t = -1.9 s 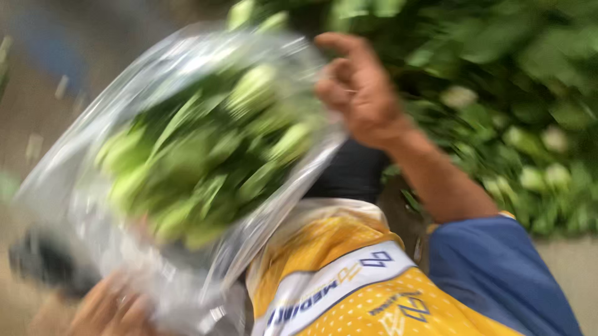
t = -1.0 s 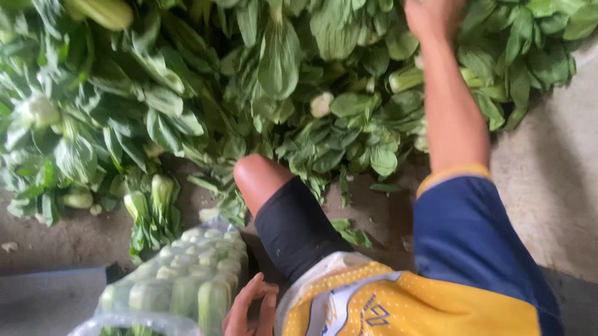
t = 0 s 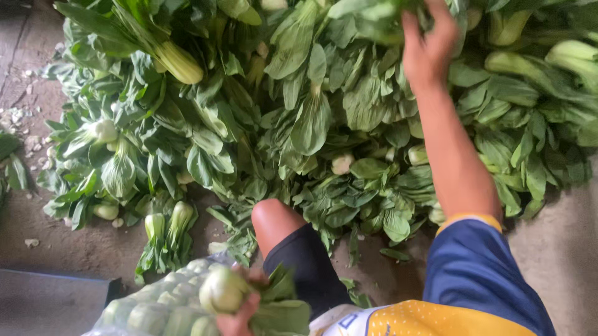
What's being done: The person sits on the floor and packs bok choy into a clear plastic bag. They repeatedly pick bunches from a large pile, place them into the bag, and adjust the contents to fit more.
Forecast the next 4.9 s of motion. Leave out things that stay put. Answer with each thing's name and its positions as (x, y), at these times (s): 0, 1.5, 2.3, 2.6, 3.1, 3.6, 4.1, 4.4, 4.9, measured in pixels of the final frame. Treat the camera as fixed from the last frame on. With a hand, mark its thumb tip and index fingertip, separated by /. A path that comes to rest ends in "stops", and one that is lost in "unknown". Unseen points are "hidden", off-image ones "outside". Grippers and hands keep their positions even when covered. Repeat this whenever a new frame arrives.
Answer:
bunch of bok choy: (238, 294) outside hidden hidden (515, 225) (411, 179) (512, 139) (503, 202) (507, 167)
left hand: (256, 291)/(241, 262) outside/(125, 324) unknown

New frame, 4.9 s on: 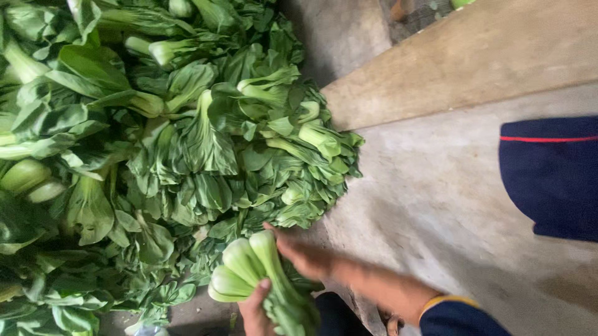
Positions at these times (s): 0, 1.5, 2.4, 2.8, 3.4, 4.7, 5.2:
bunch of bok choy: (257, 277) outside outside outside outside hidden hidden
left hand: (267, 284)/(252, 259) outside outside outside outside outside outside
right hand: (276, 234)/(275, 220) outside outside outside outside outside outside

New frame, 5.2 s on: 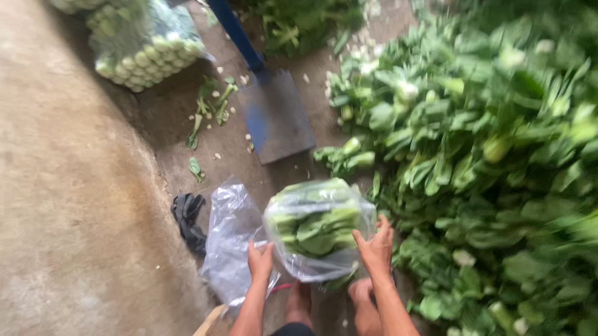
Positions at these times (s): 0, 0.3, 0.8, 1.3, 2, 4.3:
clear plastic bag of bok choy: (318, 227) (323, 223) (320, 215) (286, 157) (275, 112) (239, 132)
left hand: (268, 230)/(252, 224) (274, 222)/(264, 215) (249, 204)/(263, 215) (162, 164)/(170, 184) (181, 110)/(189, 125) unknown
right hand: (359, 226)/(378, 215) (369, 211)/(370, 207) (356, 193)/(366, 220) (336, 94)/(341, 123) (291, 58)/(299, 79) (363, 164)/(365, 171)

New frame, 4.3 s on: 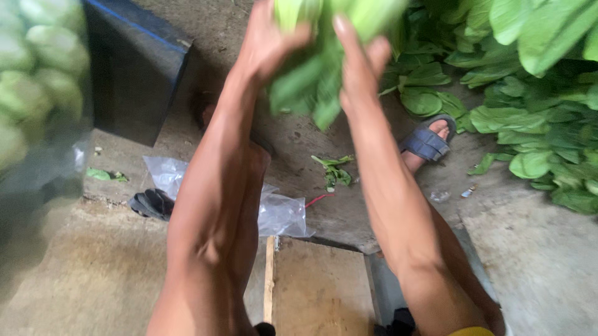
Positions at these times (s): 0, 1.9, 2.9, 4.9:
bunch of bok choy: (322, 42) (26, 242) hidden hidden

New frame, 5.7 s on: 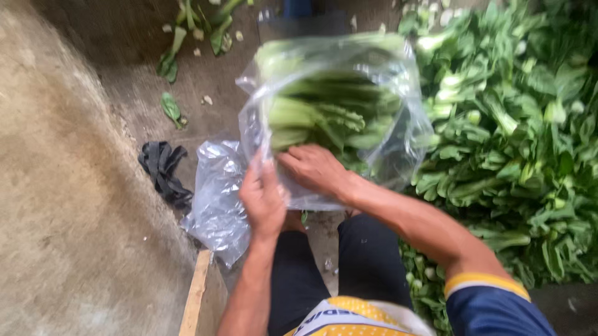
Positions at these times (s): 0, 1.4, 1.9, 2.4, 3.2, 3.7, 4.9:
clear plastic bag of bok choy: (336, 117) (295, 105) (305, 104) stops
bunch of bok choy: hidden hidden (565, 253) (512, 214) (470, 234) (495, 225) (343, 218)
left hand: (271, 164)/(269, 147) (342, 209)/(346, 203) (498, 214)/(484, 218) (512, 229)/(501, 205) (470, 243)/(459, 221) (487, 237)/(490, 213) (356, 253)/(327, 194)
right hand: (289, 171)/(282, 160) (530, 241)/(527, 239) (558, 261)/(550, 251) (494, 202)/(511, 194) (516, 208)/(534, 214) (540, 260)/(556, 254) (422, 120)/(473, 92)

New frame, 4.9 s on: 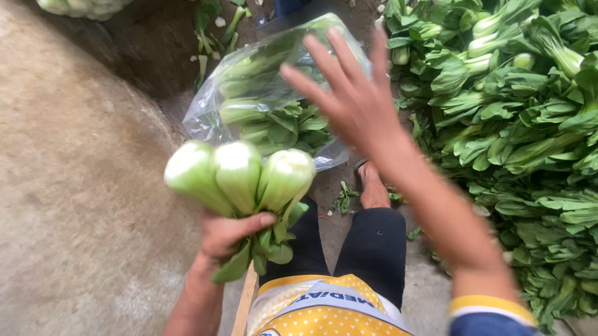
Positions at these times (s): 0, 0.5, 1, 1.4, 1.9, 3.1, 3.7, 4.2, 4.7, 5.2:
clear plastic bag of bok choy: (276, 98) (306, 93) (287, 87) (273, 111) (262, 100) (292, 86) (295, 83) (250, 97) stops
bunch of bok choy: (245, 187) (272, 115) (332, 115) (303, 138) (286, 135) (296, 96) stops
small bok choy head: hidden hidden hidden (407, 187) (407, 187) (407, 187) (407, 187) (407, 187) (402, 191) (352, 248)
left hand: (269, 218)/(243, 168) (290, 148)/(255, 95) (351, 100)/(350, 84) (329, 112)/(336, 76) (315, 109)/(324, 84) (296, 154)/(298, 137) (198, 149)/(181, 135) (302, 244)/(299, 228) (302, 244)/(299, 227) (365, 270)/(366, 221)
right hand: (318, 83)/(334, 42) (392, 100)/(389, 103) (384, 120)/(383, 131) (356, 134)/(359, 143) (320, 89)/(333, 62) (436, 161)/(445, 153) (390, 210)/(395, 201) (425, 218)/(425, 215) (409, 182)/(419, 181) (384, 260)/(390, 222)

